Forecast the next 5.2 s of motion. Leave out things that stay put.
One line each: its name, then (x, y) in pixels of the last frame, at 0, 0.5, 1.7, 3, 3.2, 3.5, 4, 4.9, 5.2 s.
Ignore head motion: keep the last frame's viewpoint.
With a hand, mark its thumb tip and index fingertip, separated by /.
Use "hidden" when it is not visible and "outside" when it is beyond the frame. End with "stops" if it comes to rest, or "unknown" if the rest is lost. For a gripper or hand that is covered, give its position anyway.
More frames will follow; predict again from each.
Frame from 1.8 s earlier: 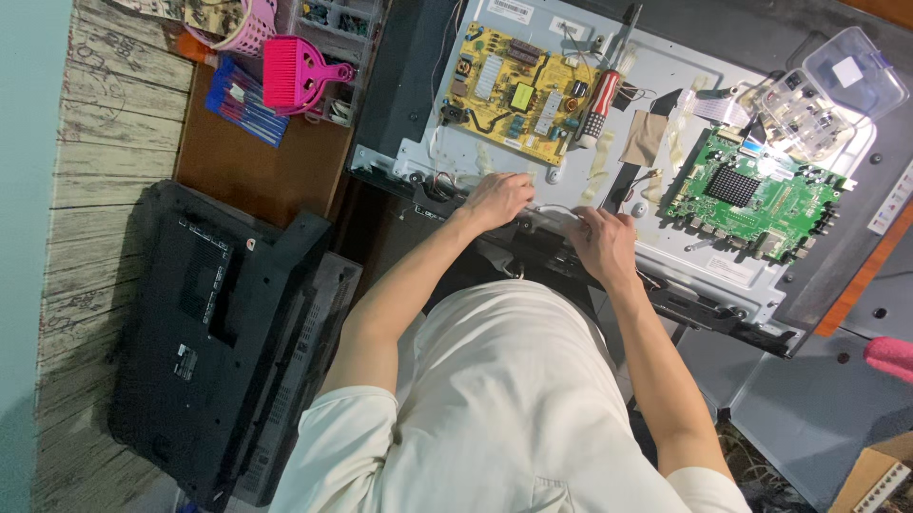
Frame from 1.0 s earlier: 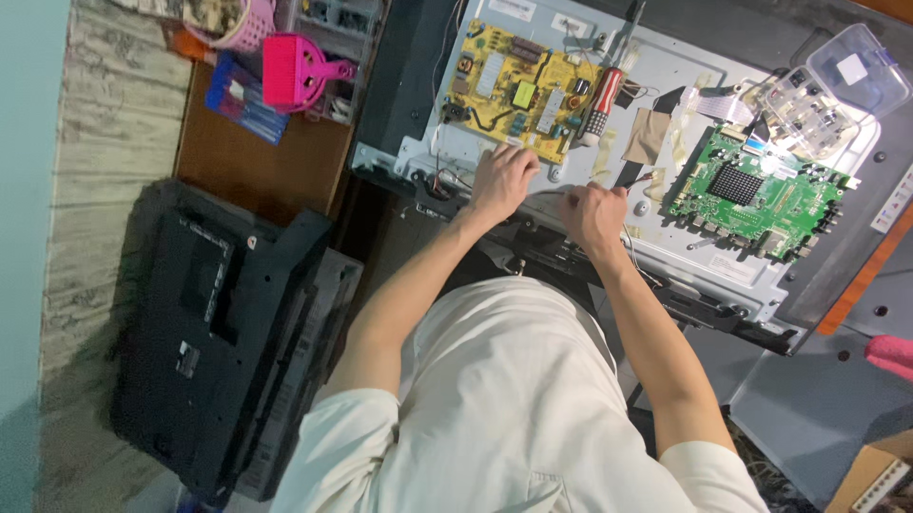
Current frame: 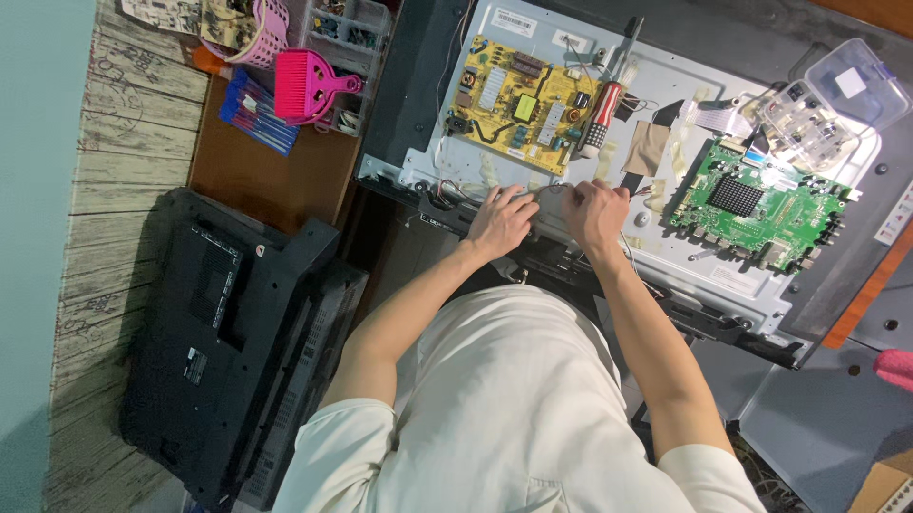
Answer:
thin red, black and white speaker wire harness: (552, 185) (553, 184) (593, 223) (595, 197) (596, 194) (600, 194) (598, 198) (602, 200) (591, 199)
left hand: (529, 217)/(534, 211) (526, 207)/(528, 211) (587, 208)/(591, 202) (666, 209)/(660, 203) (660, 207)/(662, 201) (667, 218)/(665, 202) (661, 223)/(660, 210) (684, 222)/(681, 219) (667, 206)/(667, 206)
right hand: (570, 194)/(575, 201) (568, 193)/(572, 201) (707, 235)/(701, 228) (708, 262)/(705, 259) (702, 256)/(702, 255) (703, 239)/(713, 228) (689, 227)/(694, 222) (681, 235)/(686, 231) (673, 238)/(681, 231)

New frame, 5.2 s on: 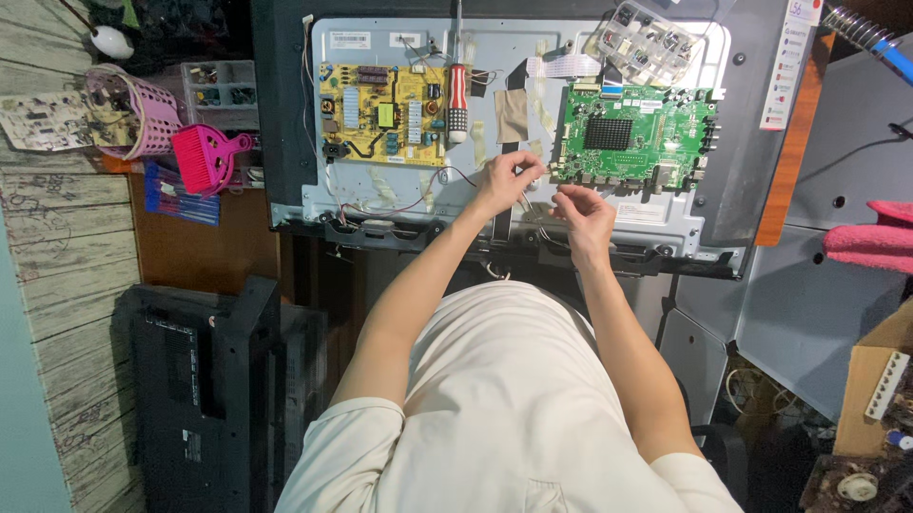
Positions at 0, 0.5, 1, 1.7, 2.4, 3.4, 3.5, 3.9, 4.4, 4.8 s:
right hand: (555, 195)/(561, 186) (562, 200)/(566, 193) (558, 209)/(560, 201) (563, 218)/(564, 212) (562, 218)/(562, 214) (586, 212)/(586, 208) (602, 206)/(603, 202) (682, 183)/(716, 173) (681, 174)/(708, 163) (680, 176)/(719, 163)

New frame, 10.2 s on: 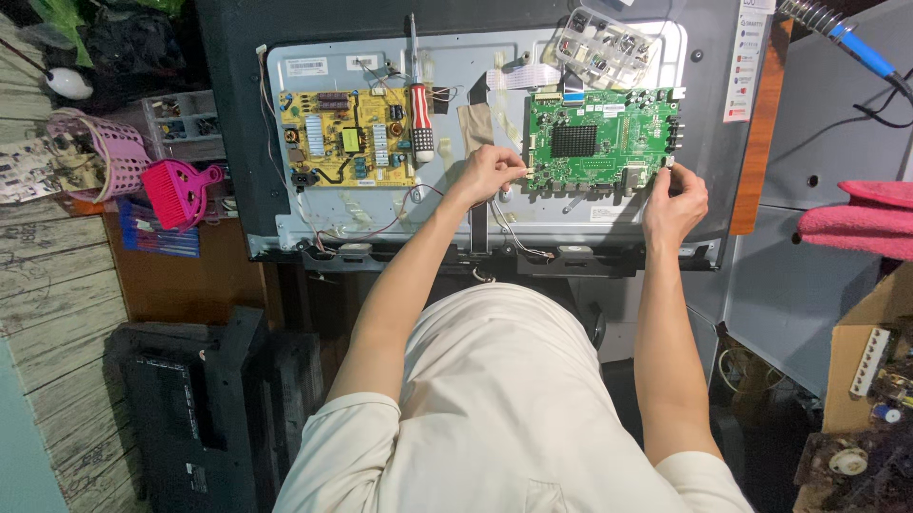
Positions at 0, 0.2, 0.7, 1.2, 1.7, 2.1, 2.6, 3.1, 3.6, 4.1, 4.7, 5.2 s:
thin red, black and white speaker wire harness: (441, 192) (438, 193) (442, 193) (446, 195) (445, 196) (449, 196) (448, 195) (452, 198) (450, 198) (448, 195) (446, 199) (458, 205)
left hand: (524, 176)/(525, 170) (520, 177)/(523, 171) (523, 175)/(523, 171) (527, 171)/(527, 169) (516, 184)/(518, 180) (521, 182)/(523, 179) (520, 179)/(521, 177) (525, 178)/(524, 178) (524, 179)/(524, 177) (522, 179)/(523, 178) (508, 206)/(512, 198) (502, 228)/(506, 217)

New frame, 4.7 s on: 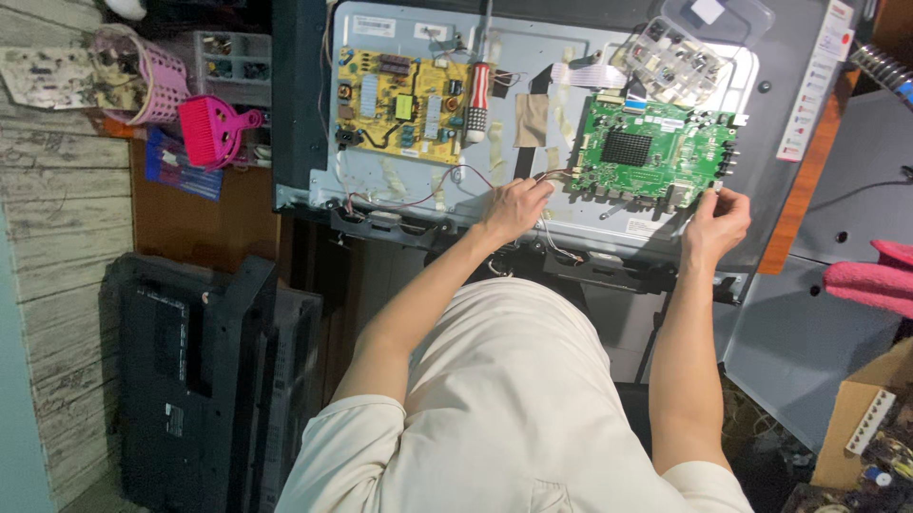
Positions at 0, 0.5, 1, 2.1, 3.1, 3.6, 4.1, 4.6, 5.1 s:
left hand: (546, 200)/(552, 192) (536, 220)/(542, 211) (526, 225)/(527, 218) (518, 217)/(520, 205) (527, 220)/(528, 209) (529, 217)/(526, 211) (526, 213)/(524, 208) (525, 212)/(525, 204) (523, 218)/(519, 209)
right hand: (711, 190)/(719, 191) (712, 191)/(730, 191) (595, 226)/(597, 223) (572, 235)/(571, 228) (578, 226)/(577, 214) (569, 226)/(572, 220) (570, 227)/(571, 219) (572, 223)/(572, 218) (606, 216)/(601, 211)

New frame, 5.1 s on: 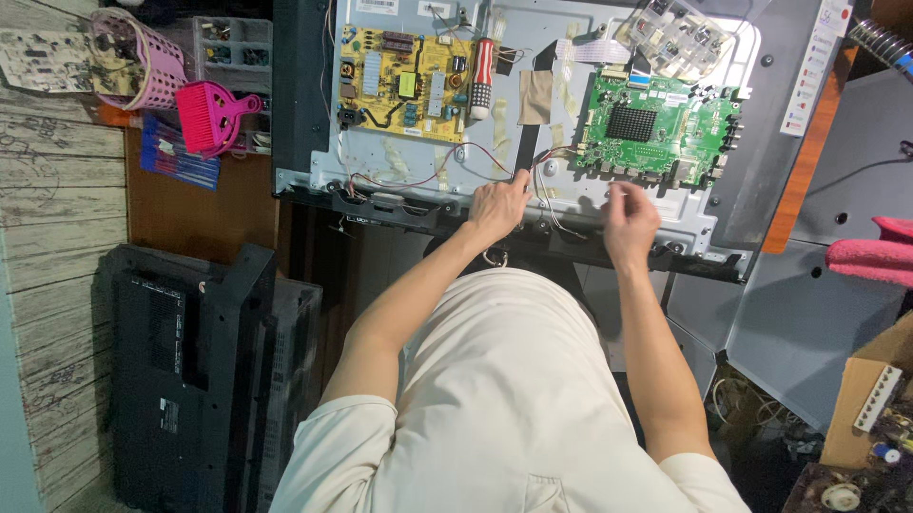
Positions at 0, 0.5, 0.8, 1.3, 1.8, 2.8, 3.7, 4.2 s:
right hand: (613, 188)/(608, 184) (681, 192)/(679, 187) (670, 194)/(670, 190) (608, 197)/(606, 190) (573, 195)/(574, 189) (560, 199)/(553, 191) (549, 197)/(550, 189) (551, 199)/(554, 192)

